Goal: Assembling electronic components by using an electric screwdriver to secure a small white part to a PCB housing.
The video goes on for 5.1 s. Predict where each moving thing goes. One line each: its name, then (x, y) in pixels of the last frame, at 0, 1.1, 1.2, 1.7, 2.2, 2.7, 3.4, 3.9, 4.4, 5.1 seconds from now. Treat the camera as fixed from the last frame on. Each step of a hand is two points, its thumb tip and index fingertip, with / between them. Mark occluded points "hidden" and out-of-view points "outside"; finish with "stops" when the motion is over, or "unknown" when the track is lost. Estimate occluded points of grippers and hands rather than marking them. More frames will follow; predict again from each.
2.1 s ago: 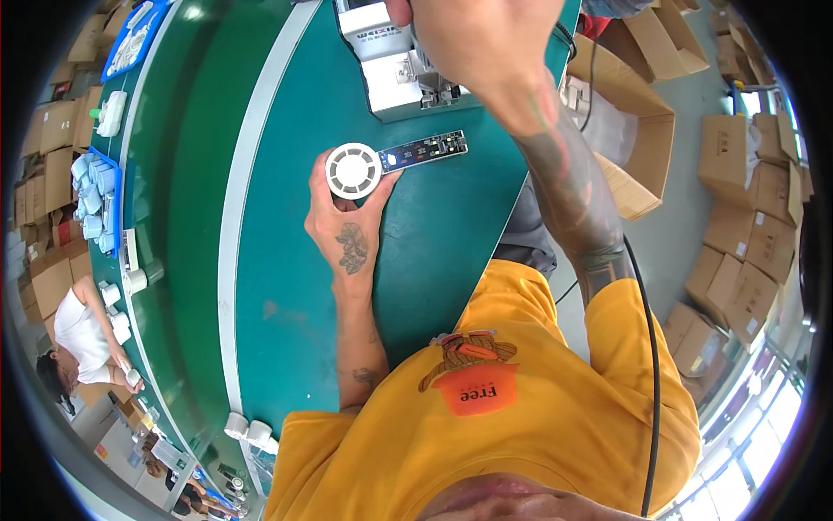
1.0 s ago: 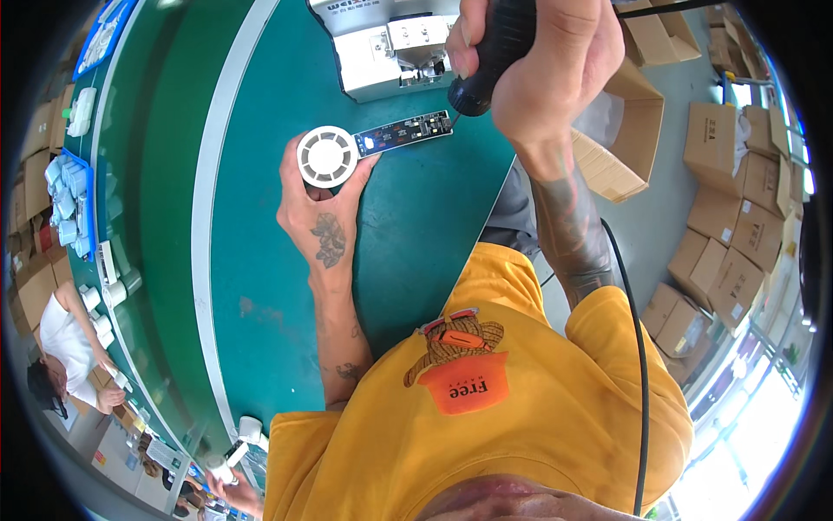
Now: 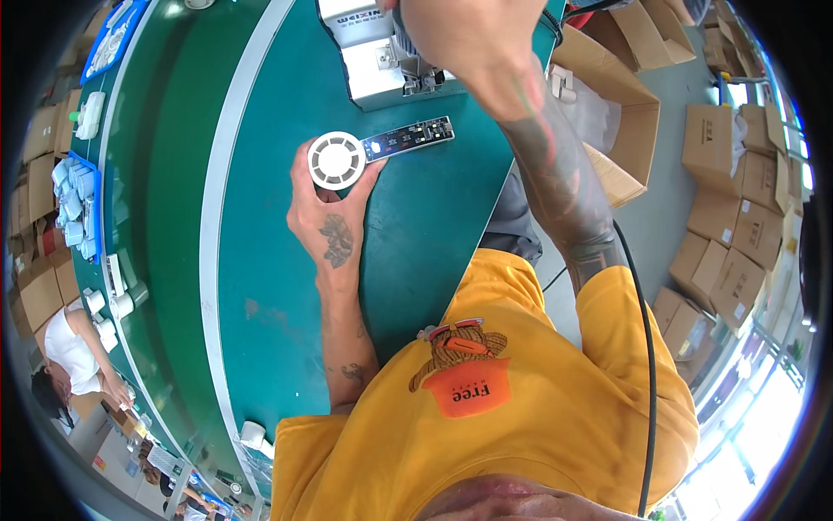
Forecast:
black electric screwdriver: (406, 29) (452, 17) (462, 14) (396, 25) (358, 56) (348, 77) (429, 20) (413, 53) (361, 114) (470, 41)
white handheld fan with exposed circuit board: (367, 150) (356, 132) (357, 130) (386, 146) (382, 151) (384, 154) (389, 154) (398, 157) (396, 160) (385, 161)
left hand: (376, 164)/(316, 138) (368, 145)/(308, 121) (370, 144)/(308, 122) (395, 160)/(334, 130) (390, 164)/(332, 137) (398, 165)/(335, 136) (396, 166)/(337, 138) (405, 165)/(345, 136) (406, 171)/(342, 138) (409, 172)/(347, 142)

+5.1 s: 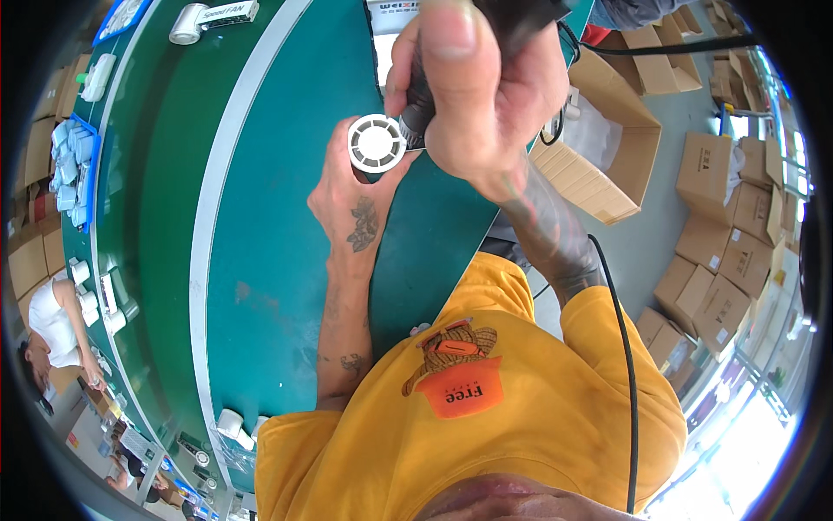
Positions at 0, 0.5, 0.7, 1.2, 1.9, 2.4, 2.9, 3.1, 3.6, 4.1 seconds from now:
black electric screwdriver: (508, 26) (608, 70) (627, 106) (610, 144) (612, 159) (618, 173) (617, 168) (616, 160) (622, 156) (590, 49)
white handheld fan with exposed circuit board: (394, 141) (413, 138) (372, 150) (91, 225) (104, 193) (104, 216) stops
white handheld fan with exposed circuit board: (204, 20) (204, 20) (204, 20) (204, 20) (204, 20) (204, 20) outside outside (357, 137) (395, 131)
left hand: (414, 157)/(357, 120) (414, 155)/(360, 119) (371, 165)/(317, 138) (103, 217)/(91, 248) (115, 186)/(88, 222) (157, 96)/(120, 83) (186, 39)/(176, 18) (182, 61)/(169, 48) (324, 175)/(286, 145) (383, 148)/(327, 128)
right hand: (386, 15)/outside (547, 57)/(502, 32) (656, 140)/(573, 38) (629, 161)/(569, 79) (632, 191)/(572, 97) (632, 213)/(572, 110) (643, 198)/(583, 112) (647, 184)/(590, 107) (647, 178)/(584, 93) unknown

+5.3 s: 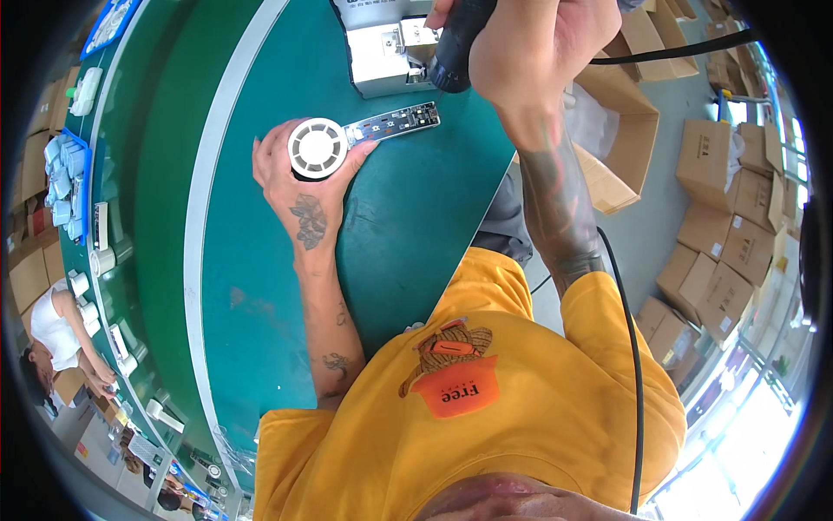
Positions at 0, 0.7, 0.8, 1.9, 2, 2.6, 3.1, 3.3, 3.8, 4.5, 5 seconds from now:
black electric screwdriver: (461, 33) (438, 32) (443, 31) (460, 25) (460, 26) (486, 22) (541, 16) (526, 2) (400, 26) (323, 37) (322, 36)
white handheld fan with exposed circuit board: (349, 135) (349, 134) (348, 136) (348, 134) (349, 134) (351, 135) (351, 135) (364, 136) (394, 138) (367, 131) (362, 130)
left hand: (370, 146)/(312, 128) (368, 146)/(311, 129) (368, 147)/(312, 127) (369, 145)/(312, 128) (369, 147)/(313, 128) (370, 148)/(314, 128) (367, 147)/(315, 126) (386, 150)/(328, 124) (410, 153)/(354, 122) (388, 146)/(335, 117) (381, 144)/(330, 119)
right hand: outside outside outside outside outside outside (564, 29)/outside unknown

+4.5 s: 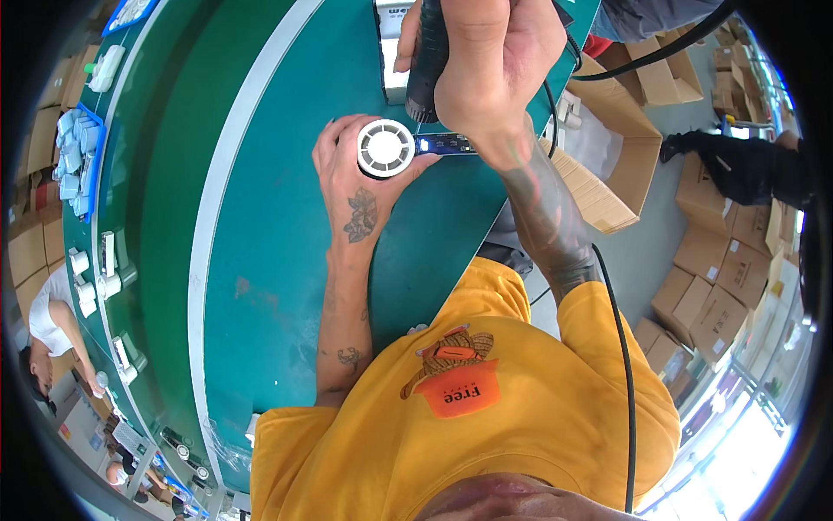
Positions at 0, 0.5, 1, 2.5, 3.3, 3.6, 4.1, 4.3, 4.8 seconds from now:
black electric screwdriver: (428, 52) (436, 53) (422, 30) (482, 60) (529, 105) (521, 104) (509, 103) stops
white handheld fan with exposed circuit board: (415, 145) (410, 143) (401, 145) (398, 144) (184, 206) (115, 209) (127, 172) (117, 208) (117, 208)
left hand: (430, 161)/(381, 125) (423, 158)/(374, 126) (413, 158)/(366, 130) (414, 158)/(368, 127) (175, 234)/(157, 242) (112, 214)/(103, 228) (130, 181)/(111, 194) (108, 182)/(87, 208) (209, 22)/(172, 24)
right hand: outside outside outside (399, 114)/(407, 53) (554, 79)/(506, 74) unknown

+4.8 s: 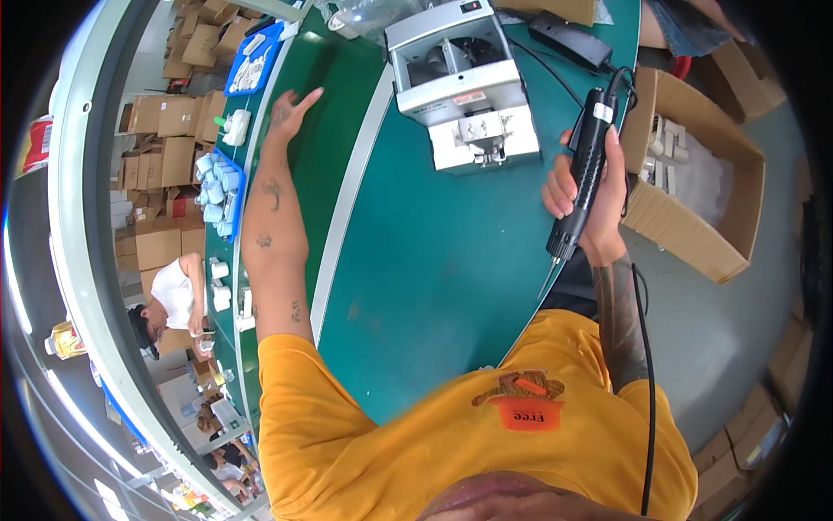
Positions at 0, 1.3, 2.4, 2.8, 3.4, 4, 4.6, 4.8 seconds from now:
black electric screwdriver: (584, 169) (586, 167) (601, 120) (434, 48) (499, 80) (429, 95) (502, 96) (512, 96)
white handheld fan with exposed circuit board: hidden (335, 213) (476, 195) stops
left hand: (320, 94)/(288, 92) (333, 226)/(309, 199) (485, 208)/(451, 180) (487, 209)/(454, 178) (484, 204)/(450, 175) stops
right hand: (617, 130)/(565, 140) (617, 127)/(565, 137) (746, 168)/(548, 15) (392, 9)/(411, 25) (482, 35)/(481, 18) (368, 32)/(405, 28) (481, 73)/(495, 47) (496, 76)/(508, 49)

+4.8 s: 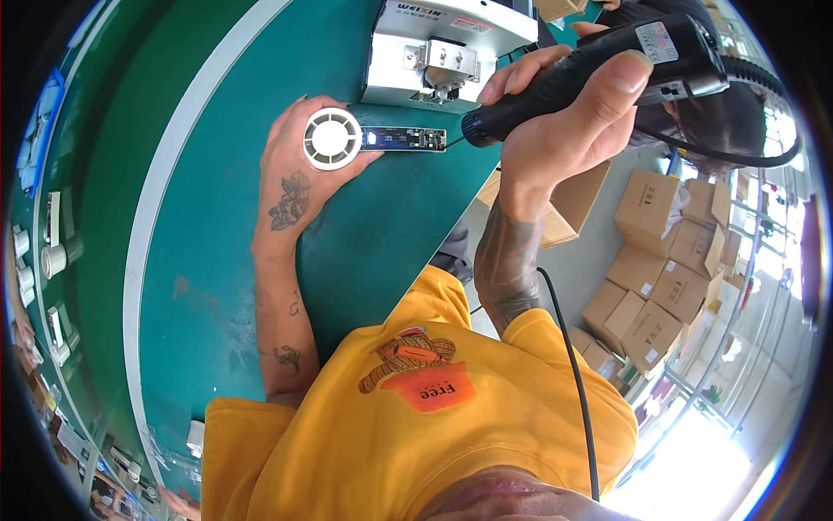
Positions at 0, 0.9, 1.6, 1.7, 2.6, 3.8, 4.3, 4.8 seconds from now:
black electric screwdriver: (586, 76) (606, 55) (599, 63) (591, 66) (690, 150) (572, 64) (558, 70) (592, 75)

